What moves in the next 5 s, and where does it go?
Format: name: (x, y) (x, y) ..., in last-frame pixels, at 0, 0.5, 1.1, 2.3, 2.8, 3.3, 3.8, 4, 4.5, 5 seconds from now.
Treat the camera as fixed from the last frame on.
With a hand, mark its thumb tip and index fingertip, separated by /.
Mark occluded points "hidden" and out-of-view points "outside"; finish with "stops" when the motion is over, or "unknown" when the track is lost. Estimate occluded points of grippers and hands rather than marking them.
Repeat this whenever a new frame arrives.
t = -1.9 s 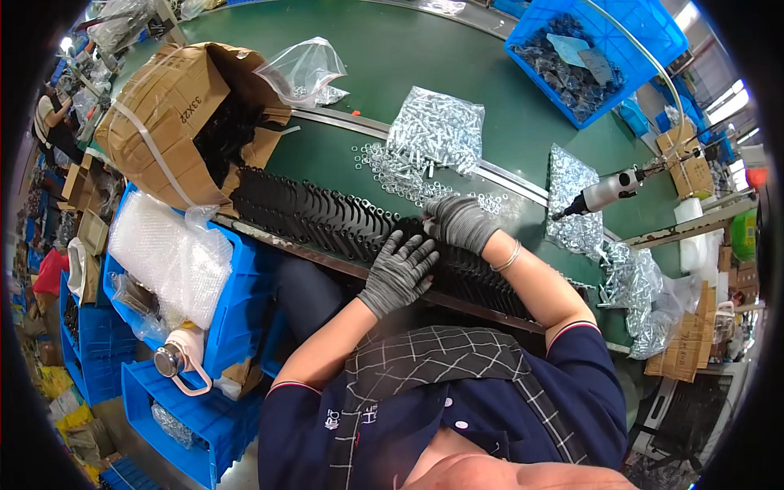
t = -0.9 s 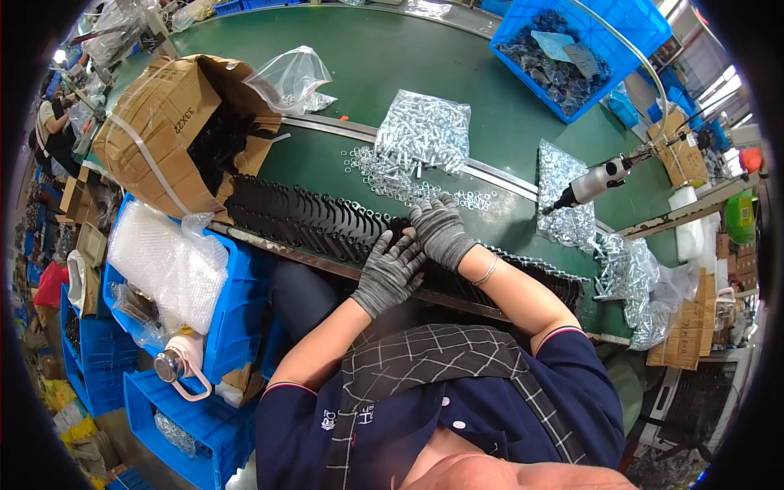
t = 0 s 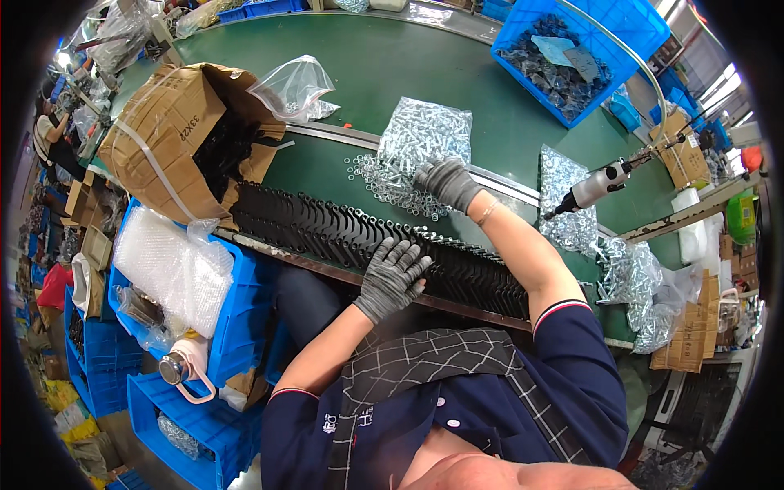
small silver bolt: (418, 175) (417, 205) (417, 206) hidden hidden hidden hidden hidden hidden hidden
small silver bolt: hidden hidden hidden hidden hidden (436, 168) (412, 201) (410, 206) (410, 200) (399, 223)
right hand: (430, 182)/(424, 174) (421, 213)/(417, 209) (423, 213)/(422, 207) (406, 234)/(409, 213) (404, 232)/(408, 210) (442, 182)/(440, 169) (419, 205)/(414, 200) (417, 210)/(414, 207) (422, 211)/(419, 206) (403, 230)/(405, 222)

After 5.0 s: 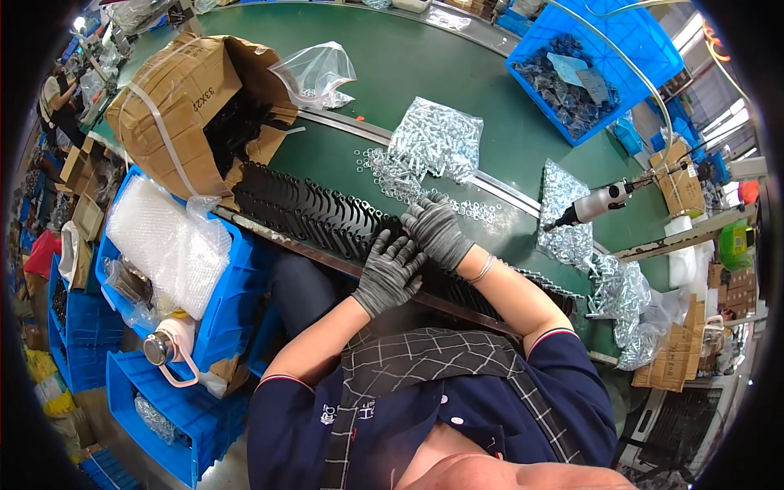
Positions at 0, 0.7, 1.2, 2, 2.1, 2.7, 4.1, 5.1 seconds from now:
right hand: (407, 227)/(409, 220) (400, 228)/(406, 211) (400, 227)/(403, 207) (400, 227)/(405, 212) (402, 228)/(408, 217) (410, 231)/(417, 224) (394, 181)/(393, 167) (418, 213)/(414, 208)

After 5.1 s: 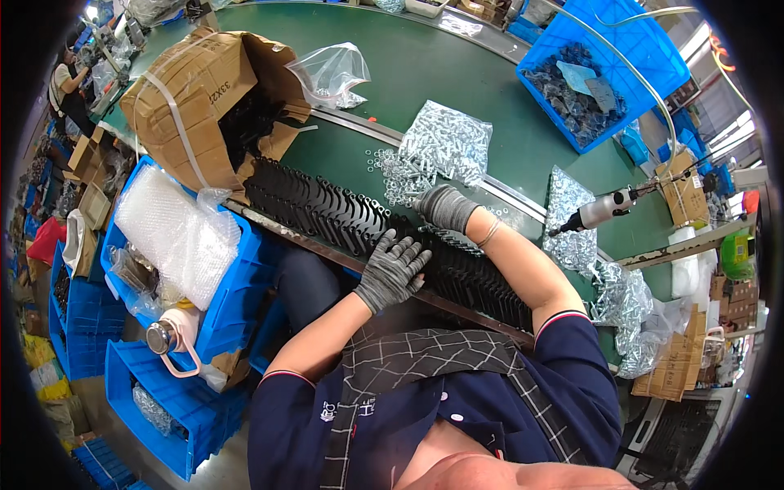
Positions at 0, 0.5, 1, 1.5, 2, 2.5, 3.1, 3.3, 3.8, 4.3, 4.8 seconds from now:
small silver bolt: hidden hidden hidden hidden (418, 176) (427, 193) (415, 205) (417, 204) (395, 215) hidden hidden
right hand: (426, 214)/(422, 210) (407, 223)/(408, 217) (397, 225)/(406, 208) (398, 225)/(406, 206) (414, 192)/(420, 186) (429, 205)/(428, 200) (427, 213)/(429, 211) (431, 213)/(432, 211) (401, 219)/(403, 212) (395, 220)/(399, 206) (392, 224)/(398, 205)

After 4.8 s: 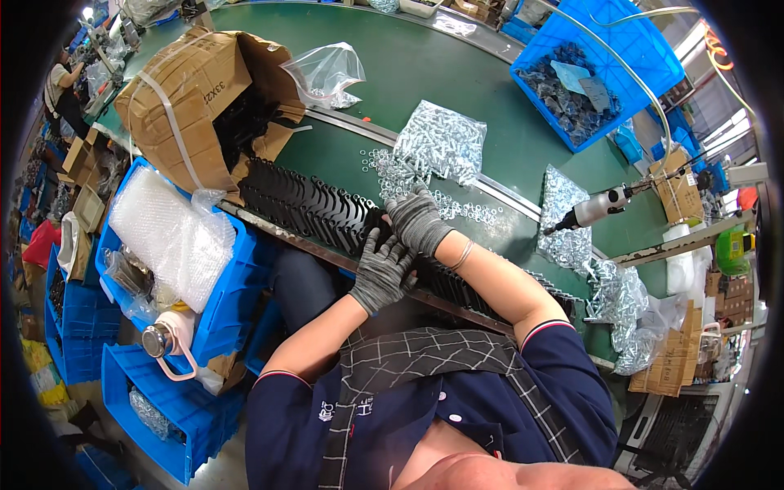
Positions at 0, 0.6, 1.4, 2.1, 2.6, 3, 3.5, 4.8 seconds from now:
small silver bolt: hidden hidden (408, 175) (405, 200) (385, 211) hidden hidden hidden
left hand: (415, 273)/(413, 249) (414, 273)/(413, 248) (404, 271)/(404, 247) (406, 269)/(406, 246) (406, 270)/(407, 245) (405, 271)/(407, 246) (406, 272)/(406, 247) (393, 264)/(393, 244)
right hand: (387, 223)/(393, 205) (385, 219)/(392, 201) (426, 200)/(425, 196) (417, 207)/(418, 203) (386, 217)/(388, 209) (380, 217)/(389, 204) (378, 219)/(386, 203) (421, 191)/(419, 187)

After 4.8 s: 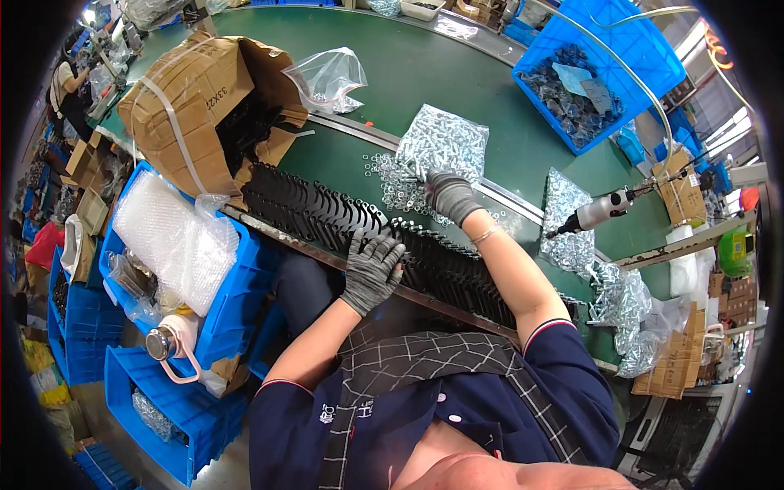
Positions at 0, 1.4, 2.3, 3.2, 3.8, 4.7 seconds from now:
small silver bolt: (428, 185) (385, 208) hidden hidden hidden hidden
right hand: (429, 194)/(427, 190) (390, 213)/(391, 208) (389, 222)/(393, 213) (379, 218)/(388, 203) (374, 212)/(386, 201) (431, 187)/(433, 184)

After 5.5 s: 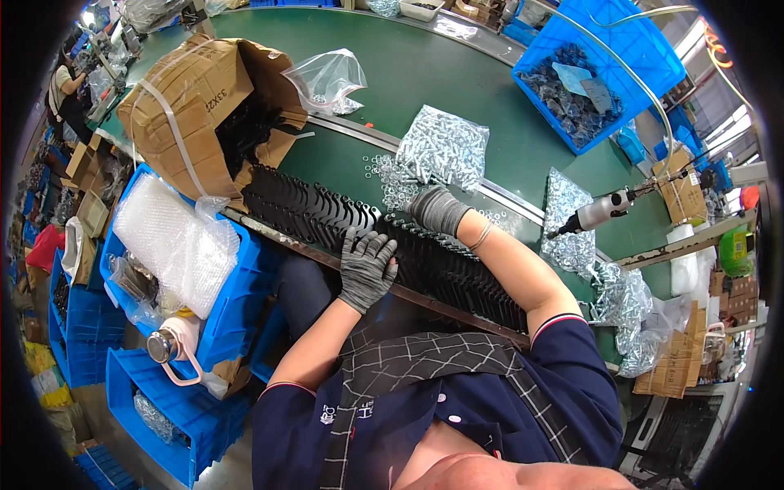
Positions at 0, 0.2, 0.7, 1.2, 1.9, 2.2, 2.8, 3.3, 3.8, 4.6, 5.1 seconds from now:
small silver bolt: (408, 206) (410, 205) (374, 208) hidden hidden hidden hidden hidden hidden hidden hidden
small silver bolt: hidden hidden hidden hidden hidden hidden hidden hidden (411, 181) (405, 200) (408, 204)
right hand: (420, 215)/(413, 212) (419, 217)/(417, 212) (376, 212)/(379, 207) (370, 212)/(379, 201) (374, 213)/(376, 198) (376, 217)/(375, 203) (374, 214)/(377, 201) (368, 216)/(378, 203) (407, 195)/(416, 187) (412, 206)/(409, 205) (417, 209)/(418, 208)

